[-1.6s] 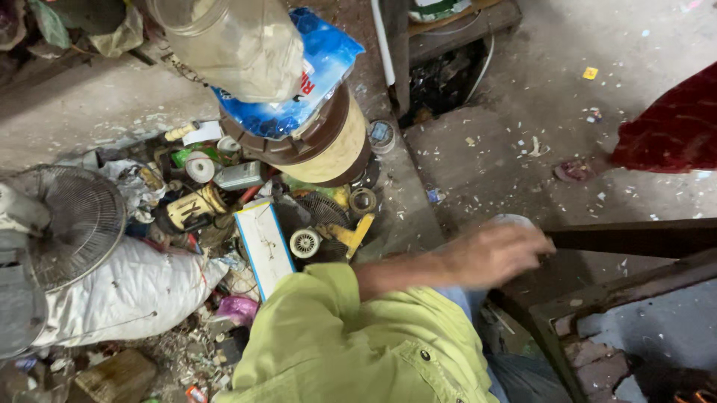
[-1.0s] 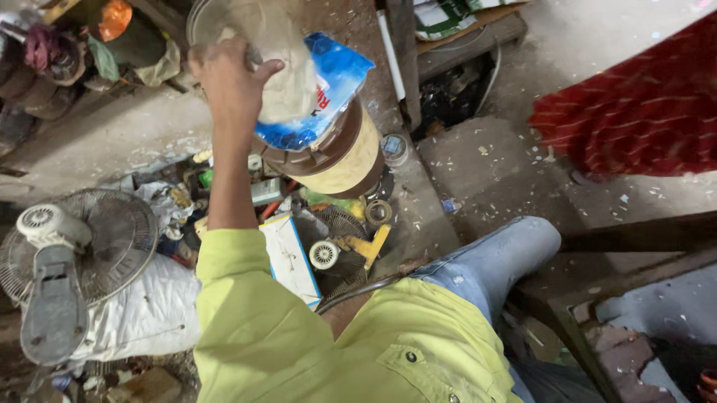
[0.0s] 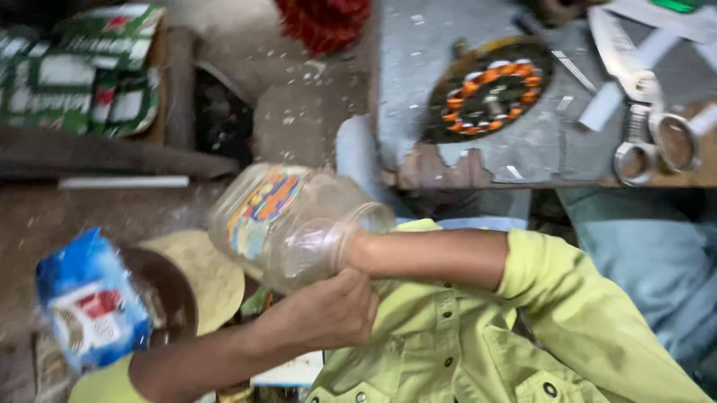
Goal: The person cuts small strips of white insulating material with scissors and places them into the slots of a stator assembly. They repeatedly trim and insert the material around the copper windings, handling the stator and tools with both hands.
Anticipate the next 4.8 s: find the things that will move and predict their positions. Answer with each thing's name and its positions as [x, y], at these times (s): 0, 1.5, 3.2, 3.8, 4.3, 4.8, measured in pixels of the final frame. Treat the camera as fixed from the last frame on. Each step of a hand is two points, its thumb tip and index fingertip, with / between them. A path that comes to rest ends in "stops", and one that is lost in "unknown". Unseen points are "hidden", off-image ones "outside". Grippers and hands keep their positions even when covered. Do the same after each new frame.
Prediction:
clear plastic jar: [297, 226] [324, 219] outside [39, 343] hidden hidden
bunch of white insulation pieces: hidden [361, 219] hidden [587, 86] [591, 81] [591, 81]
left hand: [358, 306]/[345, 299] [373, 277]/[354, 271] outside unknown
right hand: [296, 247]/[273, 237] [401, 234]/[372, 221] unknown

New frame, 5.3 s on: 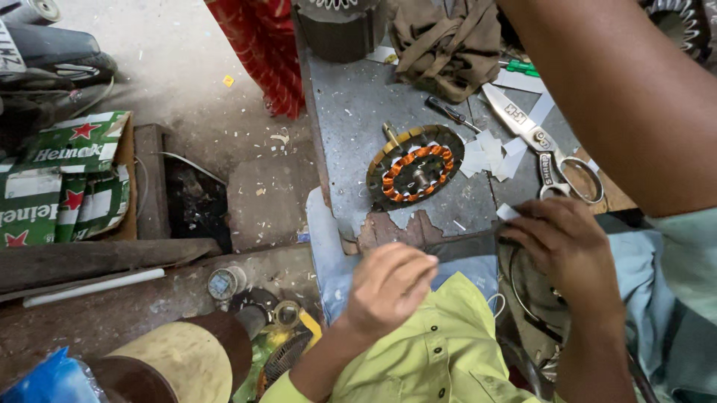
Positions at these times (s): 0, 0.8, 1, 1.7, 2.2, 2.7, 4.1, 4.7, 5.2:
large metal scissors: [539, 141] [539, 141] [538, 134] [583, 170] [513, 264] [509, 245] [579, 135] stops
small white insulation strip: [506, 212] [477, 242] [466, 234] [478, 241] [530, 206] [518, 199] [498, 229] [480, 221] [448, 223]
left hand: [428, 270]/[423, 261] [464, 240]/[468, 230] [454, 231]/[461, 223] [466, 245]/[470, 232] [525, 213]/[525, 186] [518, 203]/[523, 168] [490, 222]/[496, 221] [463, 235]/[462, 223] [439, 233]/[438, 228]
right hand: [513, 238]/[515, 221] [534, 227]/[536, 212] [568, 197]/[575, 164] [587, 227]/[622, 173] [511, 283]/[492, 253] [472, 298]/[488, 246] [515, 231]/[529, 201] [495, 224]/[498, 210] [473, 246]/[467, 222]

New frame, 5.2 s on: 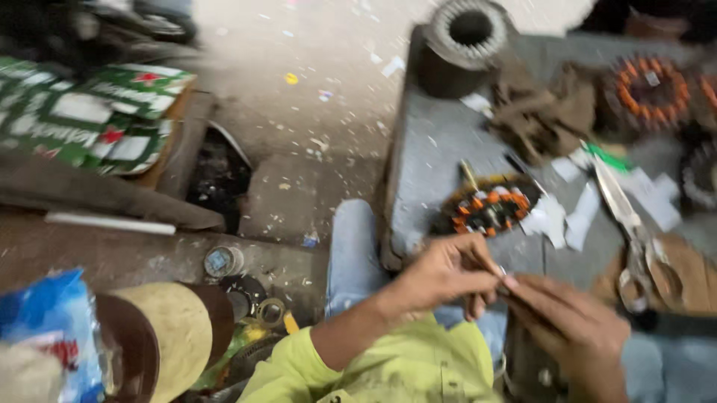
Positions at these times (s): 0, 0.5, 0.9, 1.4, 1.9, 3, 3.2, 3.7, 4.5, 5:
large metal scissors: [634, 231] [634, 231] [634, 231] [634, 231] [634, 231] [634, 231] [634, 231] [647, 235] [524, 301] [521, 294]
small white insulation strip: [501, 274] [505, 209] [491, 212] [486, 201] hidden hidden hidden hidden hidden hidden
small white insulation strip: hidden hidden hidden hidden hidden [484, 273] [498, 279] [524, 283] [532, 252] [533, 252]
left hand: [492, 281]/[491, 275] [465, 190]/[477, 178] [474, 217]/[482, 196] [461, 206]/[469, 188] [468, 206]/[465, 187] [477, 276]/[480, 257] [486, 279]/[493, 270] [513, 285]/[520, 274] [536, 258]/[540, 229] [536, 260]/[543, 232]
right hand: [516, 303]/[520, 279] [506, 219]/[520, 210] [496, 214]/[508, 210] [486, 209]/[499, 202] [599, 229]/[605, 222] [633, 293]/[654, 273] [652, 299]/[672, 261] [638, 292]/[671, 245] [484, 359]/[503, 292] [480, 333]/[495, 313]

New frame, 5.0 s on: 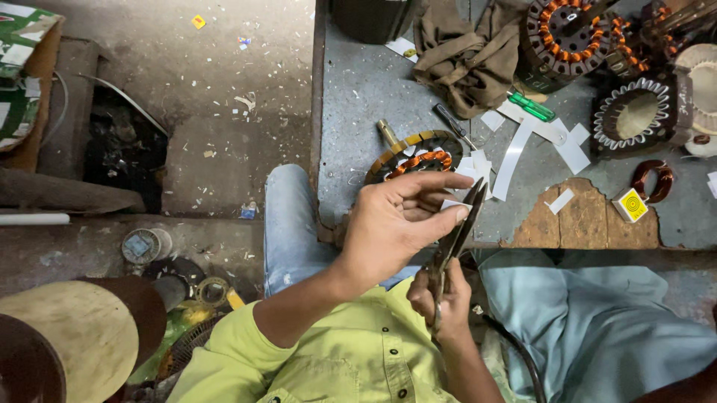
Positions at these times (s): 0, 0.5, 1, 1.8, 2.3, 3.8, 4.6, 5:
large metal scissors: [448, 249] [549, 180] [540, 177] stops
small white insulation strip: [457, 206] [470, 250] [471, 219] [411, 239] [442, 203] hidden hidden hidden
small white insulation strip: hidden hidden hidden hidden hidden hidden [488, 177] [432, 234]
left hand: [460, 214]/[467, 184] [464, 241]/[469, 241] [453, 223]/[458, 222] [405, 237]/[403, 232] [362, 176]/[357, 155] [404, 168]/[401, 143] [388, 164]/[379, 144] [423, 250]/[423, 217]
right hand: [415, 287]/[429, 266] [527, 216]/[547, 180] [467, 215]/[473, 197] [424, 244]/[421, 228] [445, 210]/[456, 194] [490, 167]/[498, 157] [486, 189]/[501, 178] [450, 248]/[454, 234]

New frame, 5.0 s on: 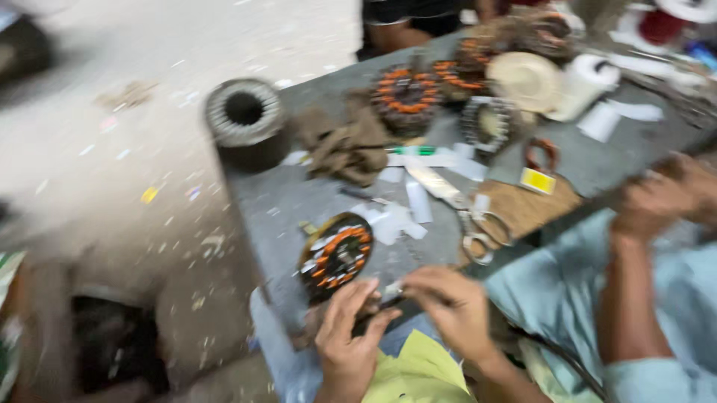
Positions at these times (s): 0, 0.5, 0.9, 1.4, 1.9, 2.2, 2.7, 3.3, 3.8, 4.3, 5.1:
large metal scissors: [459, 204] [459, 204] [465, 209] [444, 303] [428, 301] [457, 280] [457, 209] stops
small white insulation strip: [391, 292] [391, 298] [401, 285] [401, 268] [393, 267] [405, 269] [410, 292] [401, 305] [391, 316] [375, 261] [324, 241]
left hand: [388, 311]/[370, 284] [383, 307]/[381, 293] [391, 293]/[391, 275] [402, 274]/[397, 252] [398, 274]/[393, 247] [403, 280]/[399, 257] [402, 291]/[407, 283] [397, 320]/[394, 312] [377, 325]/[376, 311] [321, 269]/[316, 247] [316, 250]/[323, 235]
right hand: [413, 295]/[409, 282] [484, 239]/[485, 209] [488, 253]/[482, 209] [460, 310]/[434, 364] [411, 359]/[415, 297] [440, 325]/[448, 272] [460, 247]/[454, 219] [419, 308]/[412, 294] [406, 321]/[399, 306] [380, 265]/[383, 252] [331, 239]/[335, 232]

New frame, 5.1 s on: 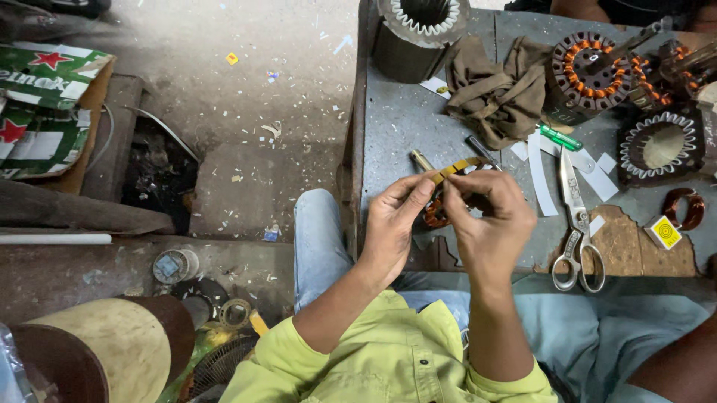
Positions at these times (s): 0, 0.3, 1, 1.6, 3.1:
large metal scissors: [579, 219] [579, 219] [579, 219] [579, 219] [488, 281]
left hand: [426, 188]/[436, 177] [424, 188]/[434, 177] [424, 190]/[417, 177] [473, 277]/[474, 246] [509, 243]/[514, 219]
right hand: [452, 185]/[461, 180] [450, 188]/[462, 182] [554, 223]/[563, 213] [524, 262]/[535, 245] [472, 316]/[462, 289]

